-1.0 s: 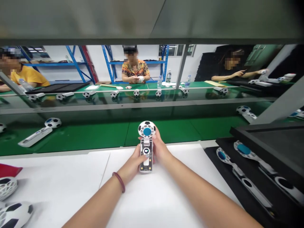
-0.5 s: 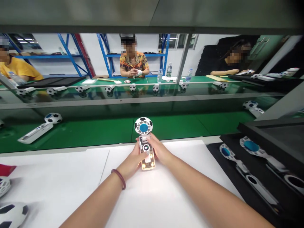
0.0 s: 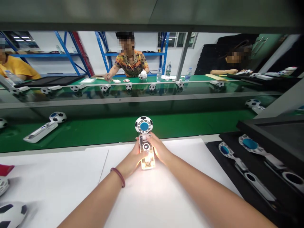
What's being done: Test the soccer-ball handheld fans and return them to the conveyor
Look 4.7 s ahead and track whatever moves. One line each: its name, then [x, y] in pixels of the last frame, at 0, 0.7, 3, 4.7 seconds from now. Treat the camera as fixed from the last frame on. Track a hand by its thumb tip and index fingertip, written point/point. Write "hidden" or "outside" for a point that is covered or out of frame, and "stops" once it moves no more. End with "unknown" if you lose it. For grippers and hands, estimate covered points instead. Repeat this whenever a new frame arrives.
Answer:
soccer-ball handheld fan: [146, 143] [147, 143] [175, 111] [208, 111]
soccer-ball handheld fan: [45, 128] [45, 128] [45, 128] [157, 138]
left hand: [151, 150]/[146, 134] [151, 154]/[147, 137] [153, 156]/[155, 153] [154, 155]/[148, 136]
right hand: [146, 134]/[142, 135] [146, 134]/[142, 134] [168, 112]/[171, 107] [163, 121]/[159, 122]

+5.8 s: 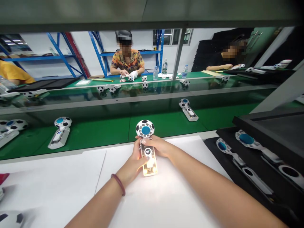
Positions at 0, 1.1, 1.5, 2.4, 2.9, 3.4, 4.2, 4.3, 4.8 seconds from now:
soccer-ball handheld fan: [148, 148] [148, 148] [148, 149] [143, 148] [161, 129] [175, 114] [185, 107] stops
soccer-ball handheld fan: [60, 133] [60, 133] [60, 133] [60, 133] [60, 133] [60, 133] [78, 124] [79, 123] [144, 120]
soccer-ball handheld fan: [9, 133] [9, 133] [9, 133] [9, 133] [9, 133] [9, 133] [60, 125] [61, 125] [122, 111]
left hand: [151, 155]/[143, 136] [151, 159]/[142, 138] [152, 159]/[142, 138] [149, 158]/[141, 136] [141, 145]/[141, 138] [131, 141]/[131, 133] [76, 133]/[66, 132] [77, 132]/[67, 131] [138, 140]/[135, 131]

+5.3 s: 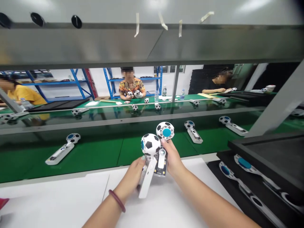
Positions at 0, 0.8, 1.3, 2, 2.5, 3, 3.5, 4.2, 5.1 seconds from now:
soccer-ball handheld fan: [163, 148] [166, 152] [157, 153] [157, 153] [157, 153] [156, 154] [156, 154] [156, 154] [164, 147]
soccer-ball handheld fan: [149, 163] [128, 158] [131, 158] [134, 158] [135, 158] [134, 158] [134, 158] [134, 158] [118, 147]
left hand: [147, 154]/[152, 158] [132, 156]/[128, 152] [136, 161]/[134, 155] [140, 163]/[136, 155] [140, 164]/[137, 155] [138, 163]/[136, 154] [139, 164]/[135, 154] [140, 166]/[136, 155] [125, 153]/[127, 142]
right hand: [163, 138]/[161, 135] [169, 152]/[164, 142] [155, 159]/[157, 150] [156, 165]/[156, 149] [156, 165]/[156, 150] [156, 165]/[156, 150] [155, 165]/[155, 150] [154, 167]/[155, 150] [163, 156]/[157, 145]

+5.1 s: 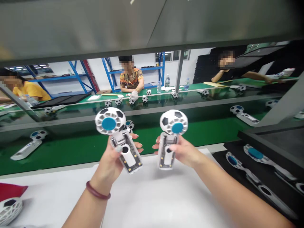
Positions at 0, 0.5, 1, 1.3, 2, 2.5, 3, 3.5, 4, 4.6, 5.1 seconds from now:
soccer-ball handheld fan: [170, 139] [187, 124] [207, 106] [173, 121] [174, 116] [178, 119] stops
soccer-ball handheld fan: [120, 139] [110, 132] [101, 125] [122, 129] [127, 129] [130, 127] [150, 126] [169, 125] [188, 124] stops
soccer-ball handheld fan: [129, 126] [129, 126] [129, 126] [129, 126] [151, 129] [150, 128] hidden hidden hidden hidden [119, 152]

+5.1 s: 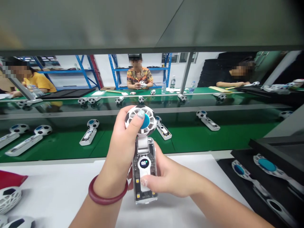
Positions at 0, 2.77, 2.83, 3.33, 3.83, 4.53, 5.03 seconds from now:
soccer-ball handheld fan: [143, 153] [163, 134] stops
soccer-ball handheld fan: [89, 132] [120, 130] [120, 131] [87, 134] [106, 134] [166, 132] [165, 203]
soccer-ball handheld fan: [29, 141] [29, 141] [29, 141] [69, 136] [86, 136] [163, 139] [160, 146]
left hand: [142, 111]/[139, 110] [121, 141]/[115, 141] [118, 141]/[112, 141] [82, 144]/[75, 145] unknown
right hand: [141, 184]/[137, 142] [168, 129]/[176, 121] [169, 131]/[178, 122] [168, 133]/[173, 121] [154, 132]/[153, 128] [167, 124]/[167, 115] [149, 142]/[151, 132]

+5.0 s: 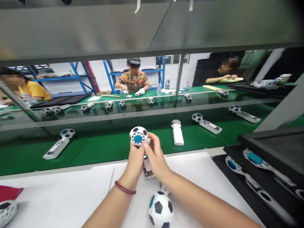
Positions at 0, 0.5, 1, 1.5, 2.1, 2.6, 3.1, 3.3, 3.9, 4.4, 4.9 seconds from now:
soccer-ball handheld fan: [161, 204] [160, 197] [166, 160] [158, 145] [173, 141] [175, 151] [167, 150] [161, 152] stops
soccer-ball handheld fan: [142, 150] [130, 144] [128, 146] [144, 163] [158, 157] [149, 154] [143, 154] stops
left hand: [148, 139]/[142, 134] [127, 129]/[133, 134] [133, 130]/[131, 128] [143, 137]/[150, 131] [166, 155]/[158, 134] [155, 150]/[146, 135] [148, 157]/[145, 151] [149, 162]/[146, 148] stops
right hand: [144, 145]/[146, 135] [177, 198]/[154, 185] [174, 145]/[163, 144] [160, 141]/[163, 129] [167, 141]/[181, 124] [186, 135]/[176, 131] [166, 147]/[165, 147] [160, 161]/[160, 147] [159, 161]/[159, 147] stops

